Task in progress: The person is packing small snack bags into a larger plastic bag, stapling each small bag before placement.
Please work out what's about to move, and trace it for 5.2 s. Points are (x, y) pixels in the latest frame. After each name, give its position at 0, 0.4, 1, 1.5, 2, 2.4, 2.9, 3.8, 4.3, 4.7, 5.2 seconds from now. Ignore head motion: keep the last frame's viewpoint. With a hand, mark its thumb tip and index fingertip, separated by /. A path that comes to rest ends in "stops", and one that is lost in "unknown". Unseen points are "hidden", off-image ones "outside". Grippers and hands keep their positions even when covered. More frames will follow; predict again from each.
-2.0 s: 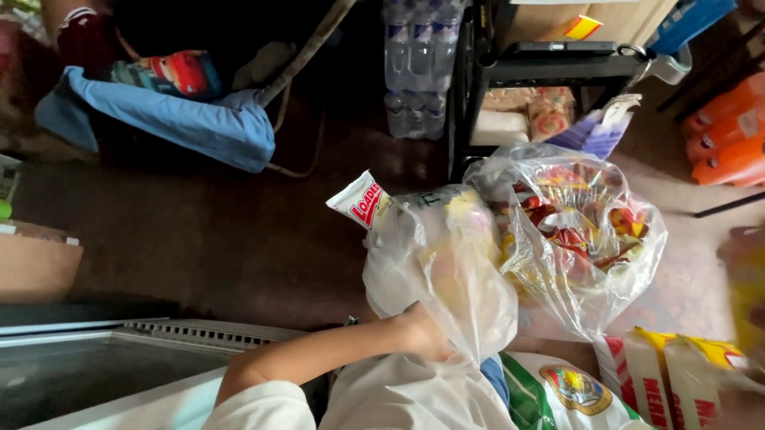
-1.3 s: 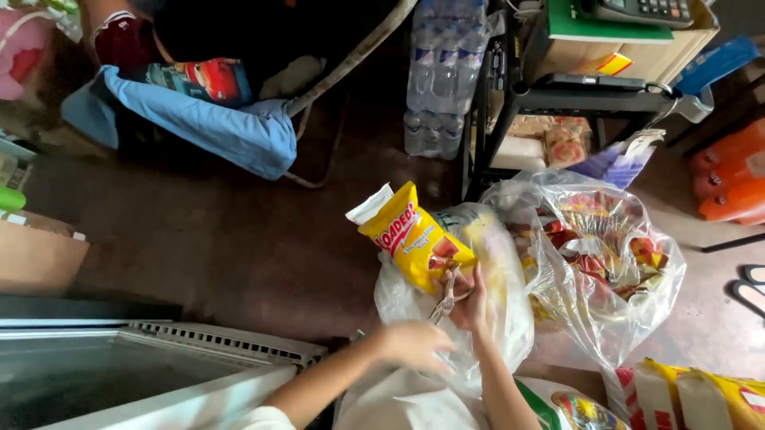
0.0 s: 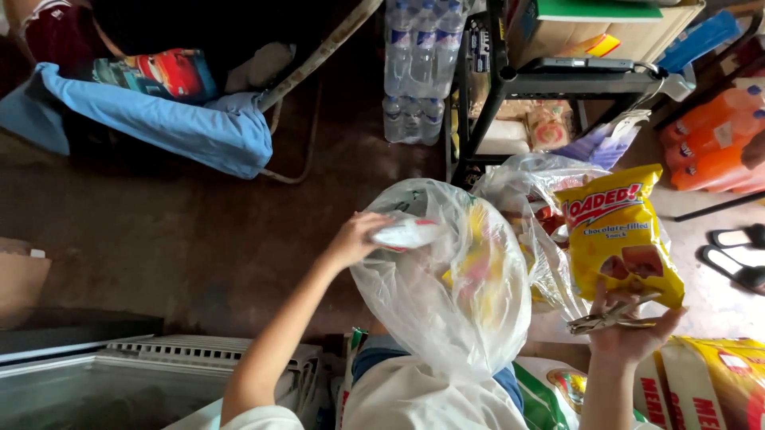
large white plastic bag: (445, 277) (448, 268) (461, 258) (462, 266) (450, 258) (424, 258) (414, 304) (457, 302) (440, 281) (437, 285) (456, 302)
metal plier stapler: (610, 317) (605, 317) (606, 318) (630, 289) (607, 312) (615, 322) (632, 342) (679, 345) (750, 381) (655, 290) (681, 250)
white Loaded snack bag: (405, 233) (418, 267) (453, 234) (523, 242) stops
yellow Loaded snack bag: (617, 241) (607, 237) (613, 238) (627, 235) (610, 234) (610, 234) (610, 234) (610, 234) (610, 234) (610, 234) (644, 226)
left hand: (389, 242)/(397, 219) (385, 252)/(407, 246) (449, 265)/(474, 254) (403, 247)/(387, 194) (357, 233)/(359, 217) (336, 226)/(338, 208) (260, 242)/(259, 186) (438, 284)/(436, 248) (461, 400)/(465, 344) (417, 408)/(459, 390) (505, 314)/(507, 268)
right hand: (681, 304)/(646, 277) (677, 301)/(643, 274) (677, 305)/(637, 273) (668, 280)/(641, 255) (583, 301)/(602, 298) (501, 304)/(507, 279) (589, 356)/(585, 309) (646, 339)/(671, 303) (703, 358)/outside (631, 269)/(660, 279) (666, 234)/(678, 233)

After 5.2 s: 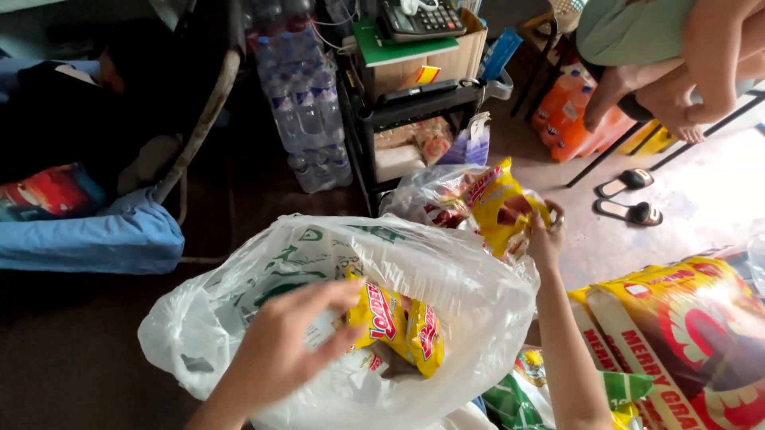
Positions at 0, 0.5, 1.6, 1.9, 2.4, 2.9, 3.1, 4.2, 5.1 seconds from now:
metal plier stapler: (551, 217) (540, 202) (506, 105) (506, 92) (487, 82) (465, 84) (461, 82) (437, 87) (442, 56)
yellow Loaded snack bag: (504, 209) (444, 145) (387, 220) (392, 227) (402, 241) (402, 237) (402, 236) (401, 239) (396, 212)
left hand: (363, 331)/(364, 288) (381, 119)/(367, 101) (386, 152)/(396, 154) (381, 154)/(388, 152) (387, 151)/(395, 148) (377, 149)/(385, 142) (378, 149)/(385, 144) (375, 159)/(380, 158) (410, 161)/(402, 101)
right hand: (536, 208)/(544, 204) (531, 167)/(543, 140) (658, 48)/outside outside outside outside outside outside/(419, 8) outside

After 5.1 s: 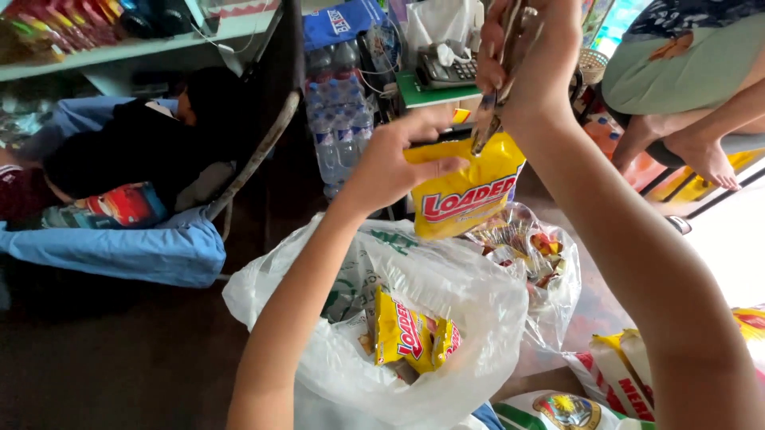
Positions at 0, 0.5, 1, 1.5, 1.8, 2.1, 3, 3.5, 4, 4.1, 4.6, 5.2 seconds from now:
large white plastic bag: (388, 322) (388, 322) (393, 339) (384, 328) (383, 326) (383, 332) (397, 321) (377, 328) stops
metal plier stapler: (497, 84) (622, 106) (480, 277) (504, 244) (506, 239) (522, 235) (592, 276) outside outside outside outside outside
yellow Loaded snack bag: (466, 185) (457, 207) (376, 296) (410, 276) (377, 279) (348, 311) (340, 305) (337, 273) (337, 275) (342, 279) (348, 306) (348, 306)
left hand: (464, 165)/(457, 122) (413, 149)/(421, 152) (348, 266)/(357, 263) (378, 281)/(391, 276) (342, 276)/(334, 277) (350, 326)/(347, 292) (333, 286)/(337, 287) (334, 286)/(356, 260) (367, 311)/(364, 305) (364, 328)/(362, 315) (370, 303)/(381, 275) (375, 309)/(405, 281)
right hand: outside/(495, 22) outside/(642, 2) (454, 296)/(477, 255) (494, 260)/(499, 254) (498, 259)/(496, 252) (510, 250)/(507, 244) (575, 291)/(572, 290) outside outside outside outside outside

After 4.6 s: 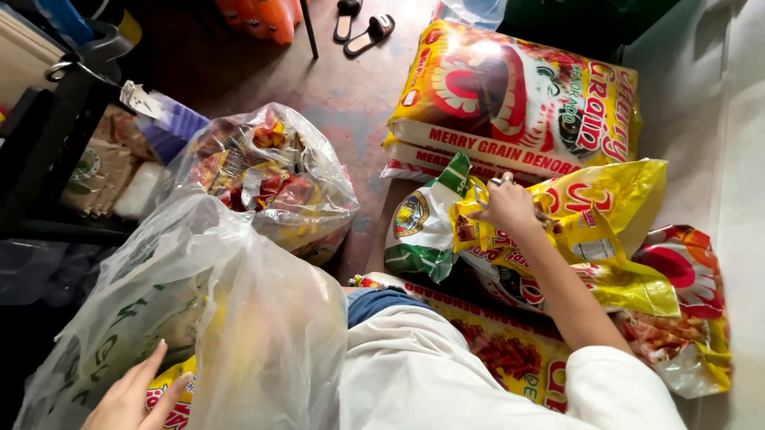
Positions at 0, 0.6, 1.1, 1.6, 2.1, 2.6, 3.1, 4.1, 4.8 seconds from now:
metal plier stapler: (516, 201) (528, 143) (172, 145) outside outside outside outside outside outside
yellow Loaded snack bag: (496, 213) (510, 190) (127, 208) outside outside outside outside outside outside
left hand: (181, 380)/(164, 341) (158, 419)/(150, 361) (165, 297)/(32, 262) outside outside outside outside outside outside
right hand: (464, 220)/(490, 194) (512, 168)/(511, 165) (90, 115)/(131, 138) outside outside outside unknown

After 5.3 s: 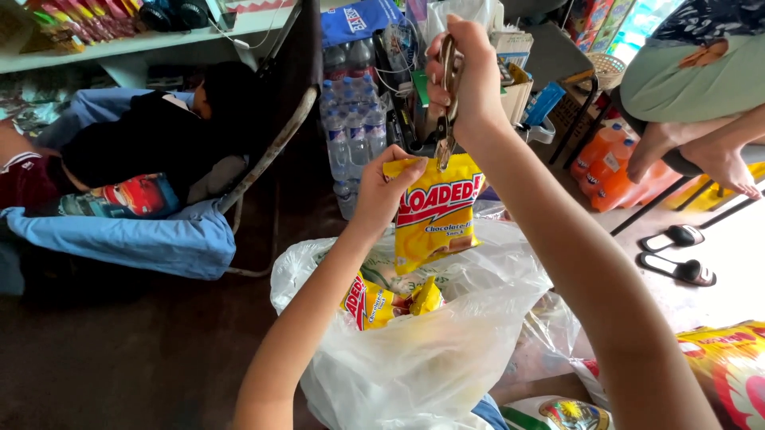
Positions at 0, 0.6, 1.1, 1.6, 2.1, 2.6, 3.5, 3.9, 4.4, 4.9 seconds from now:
metal plier stapler: (447, 105) (430, 109) (448, 104) (555, 93) (564, 206) outside outside outside (497, 179) (466, 165)
yellow Loaded snack bag: (435, 213) (432, 192) (433, 207) (427, 241) (402, 253) (410, 283) stops
yellow Loaded snack bag: hidden hidden hidden hidden hidden outside outside (729, 406) (449, 195) (418, 191)
left hand: (423, 164)/(412, 172) (439, 133)/(390, 61) (450, 168)/(429, 73) (419, 202)/(430, 201) (391, 224)/(405, 215) (434, 242)/(441, 235) (573, 259)/(582, 250) (607, 264)/(621, 256) (459, 221)/(454, 178) (423, 212)/(410, 178)
right hand: (452, 23)/(437, 56) (418, 42)/(411, 68) (466, 8)/(448, 54) outside/(567, 21) (567, 178)/(524, 176) outside outside (728, 423)/outside (464, 212)/(485, 190) (438, 197)/(454, 186)

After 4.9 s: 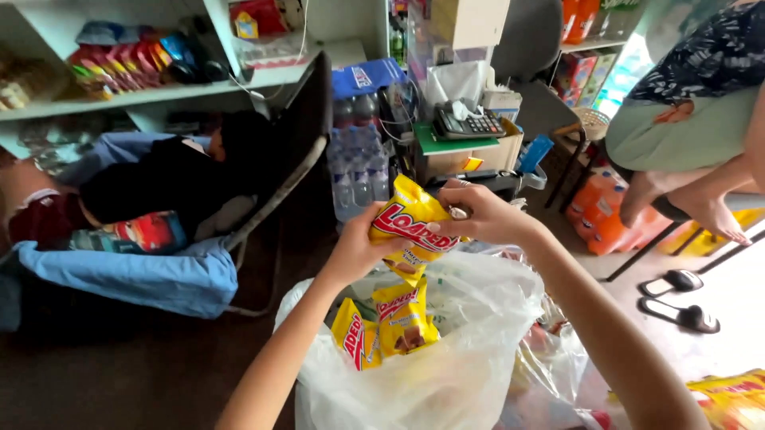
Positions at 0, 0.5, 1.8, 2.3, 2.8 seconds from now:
metal plier stapler: (455, 205) (454, 203) (467, 157) (456, 157) (450, 154)
yellow Loaded snack bag: (412, 229) (421, 249) (433, 243) (436, 246) (440, 245)
left hand: (417, 248)/(405, 216) (430, 230)/(429, 231) (428, 207)/(428, 207) (426, 201)/(426, 205) (425, 198)/(422, 204)
right hand: (430, 234)/(445, 225) (433, 236)/(450, 230) (525, 87)/(465, 91) (502, 77)/(447, 106) (488, 73)/(442, 107)

